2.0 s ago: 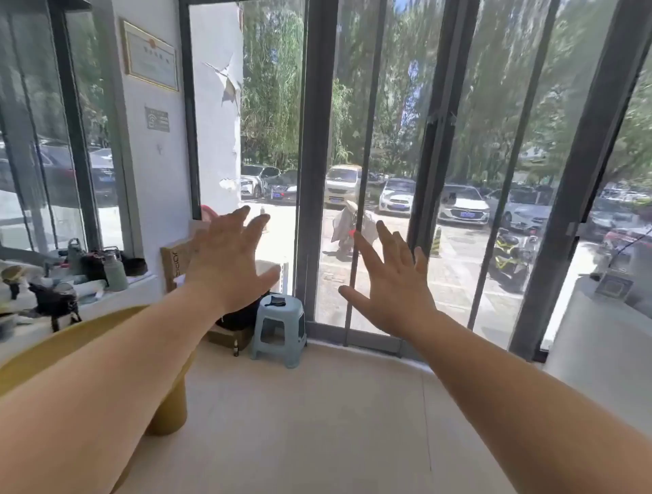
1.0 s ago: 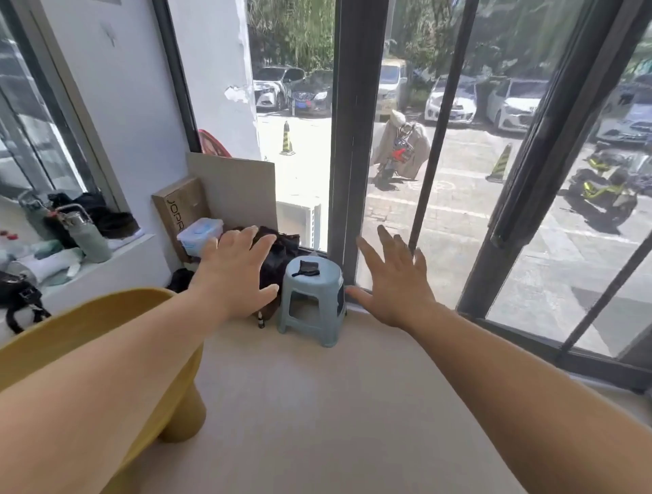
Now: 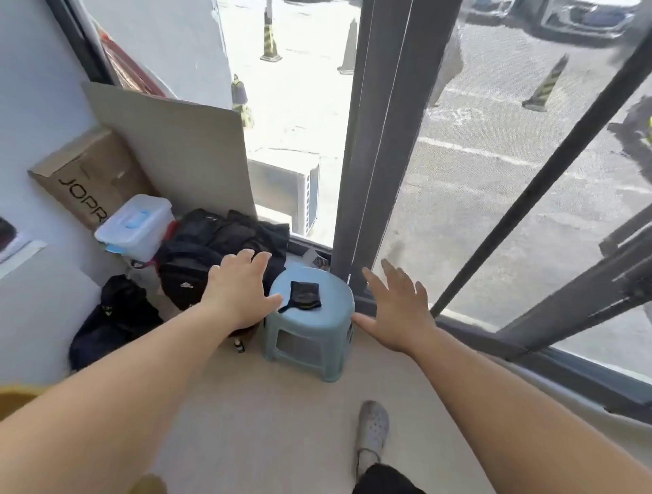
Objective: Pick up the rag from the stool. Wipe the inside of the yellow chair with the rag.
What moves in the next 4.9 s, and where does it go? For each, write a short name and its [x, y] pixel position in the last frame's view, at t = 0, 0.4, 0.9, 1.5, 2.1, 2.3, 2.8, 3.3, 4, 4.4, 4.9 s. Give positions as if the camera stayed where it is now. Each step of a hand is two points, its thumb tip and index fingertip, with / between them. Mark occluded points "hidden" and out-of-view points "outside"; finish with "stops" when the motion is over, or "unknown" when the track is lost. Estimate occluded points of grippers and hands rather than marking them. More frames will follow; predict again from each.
dark grey and green rag: [305, 295] [305, 295] [305, 295] [304, 294] [272, 237] [267, 243] [225, 402] outside outside outside outside
left hand: [283, 293]/[268, 250] [300, 268]/[281, 252] [297, 294]/[286, 287] [295, 290]/[294, 291] [265, 245]/[265, 244] [262, 244]/[264, 243] [165, 446]/[172, 445] outside unknown
right hand: [351, 310]/[367, 265] [344, 263]/[345, 239] [318, 293]/[319, 277] [310, 307]/[308, 293] [285, 226]/[275, 222] [275, 233]/[255, 238] [209, 388]/[205, 382] outside outside outside outside

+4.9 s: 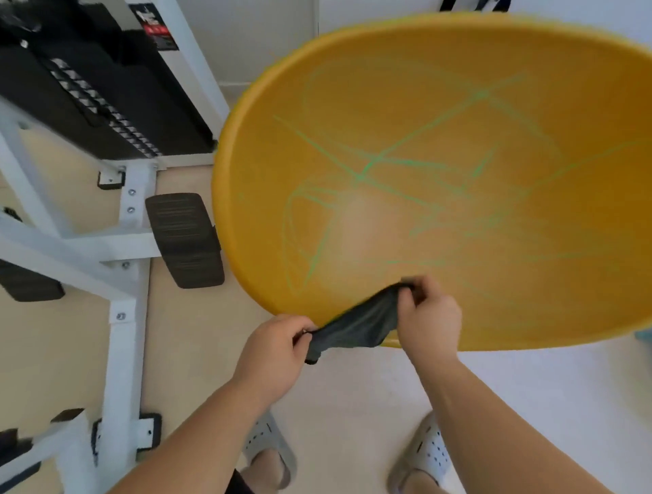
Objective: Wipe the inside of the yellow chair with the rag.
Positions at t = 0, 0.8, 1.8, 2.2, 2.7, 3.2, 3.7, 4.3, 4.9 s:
dark grey and green rag: [359, 325] [340, 302] [352, 312] [361, 262] [360, 269] [354, 280] [333, 301] [322, 284] [322, 252]
left hand: [307, 336]/[317, 334] [288, 287]/[278, 279] [297, 293]/[289, 278] [297, 296]/[289, 284] [296, 297]/[290, 283] [297, 296]/[290, 285] [278, 283]/[270, 267] [277, 282]/[272, 262] [277, 281]/[274, 260]
right hand: [410, 291]/[400, 283] [311, 265]/[336, 242] [325, 309]/[311, 281] [331, 258]/[327, 220] [331, 254]/[326, 221] [326, 275]/[312, 248] [321, 323]/[296, 290] [306, 297]/[285, 264] [302, 249]/[288, 215]

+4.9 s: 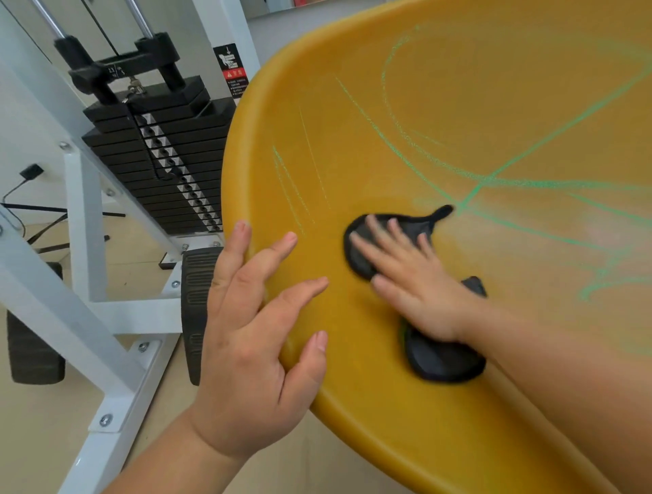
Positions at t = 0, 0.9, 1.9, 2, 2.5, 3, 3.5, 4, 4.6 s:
dark grey and green rag: [416, 290] [473, 273] [465, 267] [486, 244] [437, 261] [358, 271] [323, 220] [317, 207] [306, 191]
left hand: [324, 316]/[323, 274] [322, 320]/[318, 284] [330, 329]/[333, 293] [325, 324]/[334, 291] [328, 324]/[336, 292] [296, 292]/[240, 214] [291, 289]/[233, 211] [286, 288]/[233, 206] [269, 283]/[233, 206]
right hand: [378, 275]/[355, 229] [406, 241]/[413, 216] [418, 265]/[407, 224] [434, 216]/[439, 191] [401, 258]/[383, 219] [334, 293]/[309, 235] [289, 264]/[274, 188] [273, 267]/[267, 181] [277, 227]/[269, 150]

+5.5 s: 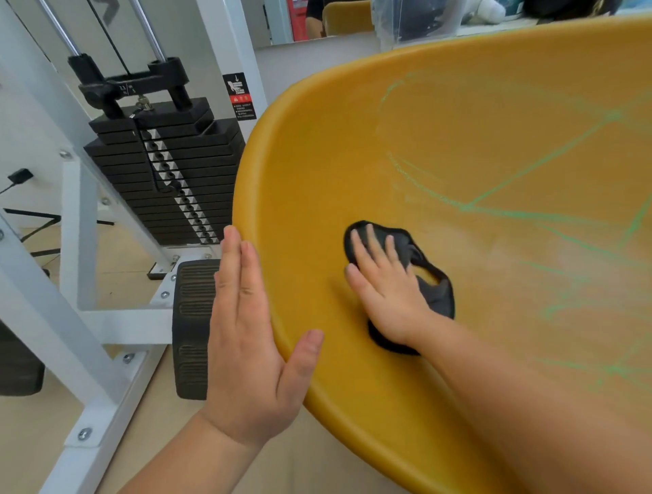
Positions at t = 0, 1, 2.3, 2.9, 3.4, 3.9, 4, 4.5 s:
dark grey and green rag: [399, 285] [461, 367] outside outside [649, 401] [543, 421] [624, 387] [513, 465]
left hand: [315, 310]/[249, 240] [373, 363]/[319, 263] outside/[455, 389] outside/[424, 376] outside/[427, 374] outside/[387, 395] outside/[369, 394] outside/[336, 370]
right hand: [348, 263]/[350, 227] [404, 368]/[396, 309] [645, 447]/[641, 383] [582, 379]/[601, 343] [582, 345]/[605, 328] [514, 409]/[485, 349] [567, 353]/[575, 318] outside/[447, 408]

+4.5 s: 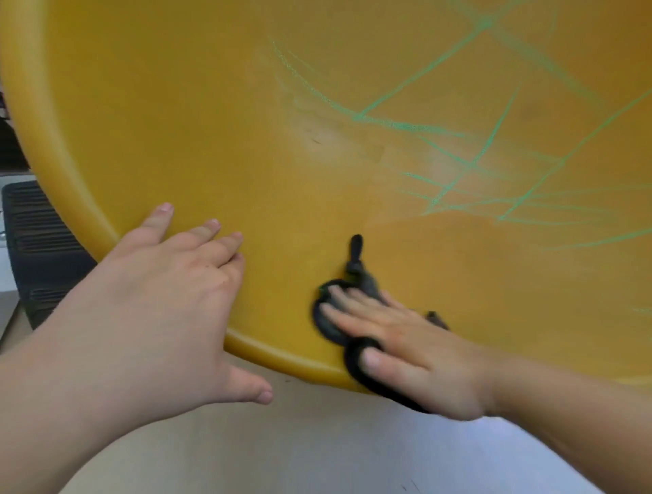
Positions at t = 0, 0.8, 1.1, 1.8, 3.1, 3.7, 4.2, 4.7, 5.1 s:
dark grey and green rag: [369, 331] [414, 263] [324, 281] [299, 253] [538, 385] [583, 328] [616, 309] outside outside
left hand: [277, 392]/[209, 278] [246, 388]/[233, 255] [259, 379]/[256, 247] [258, 380]/[208, 308] [464, 352]/[431, 269] [502, 326]/[471, 270] [482, 351]/[459, 293] [590, 381]/[539, 291] [579, 361]/[535, 289]
right hand: [364, 350]/[322, 298] [375, 253]/[372, 216] [269, 274]/[270, 229] [253, 246]/[242, 208] [503, 386]/[442, 340] [520, 327]/[498, 283] [507, 322]/[507, 272] outside [632, 340]/[591, 292]

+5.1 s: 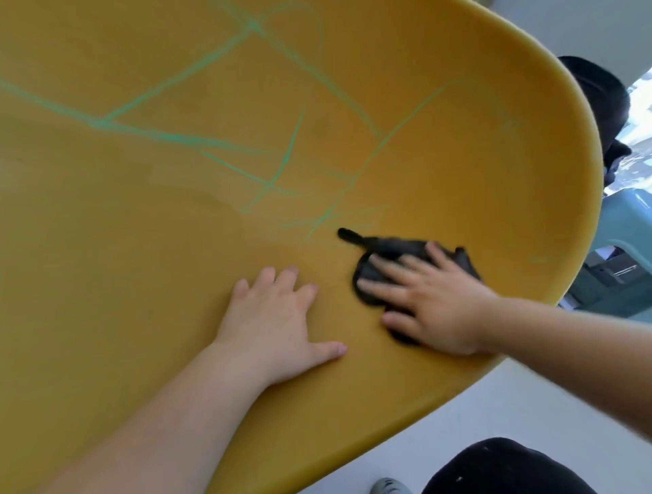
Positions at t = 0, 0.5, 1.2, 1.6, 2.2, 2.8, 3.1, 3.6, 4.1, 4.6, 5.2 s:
dark grey and green rag: [413, 280] [371, 242] [346, 243] [405, 157] [430, 110] [410, 147] [338, 239] [307, 228] [345, 180] [400, 131] [376, 156]
left hand: [349, 341]/[319, 277] [340, 316]/[313, 279] [321, 301]/[300, 273] [328, 303]/[303, 275] [321, 293]/[292, 271] [278, 273]/[274, 276] [247, 262]/[239, 262] [245, 254]/[242, 252] [225, 237]/[224, 224] [210, 228]/[203, 222] [205, 227]/[205, 229]
right hand: [382, 308]/[360, 269] [328, 271]/[321, 235] [321, 273]/[309, 236] [347, 190]/[372, 141] [362, 160]/[392, 101] [352, 169]/[369, 130] [316, 275]/[302, 231] [253, 253]/[263, 212] [290, 201]/[314, 164] [348, 153]/[371, 113] [329, 177]/[351, 141]

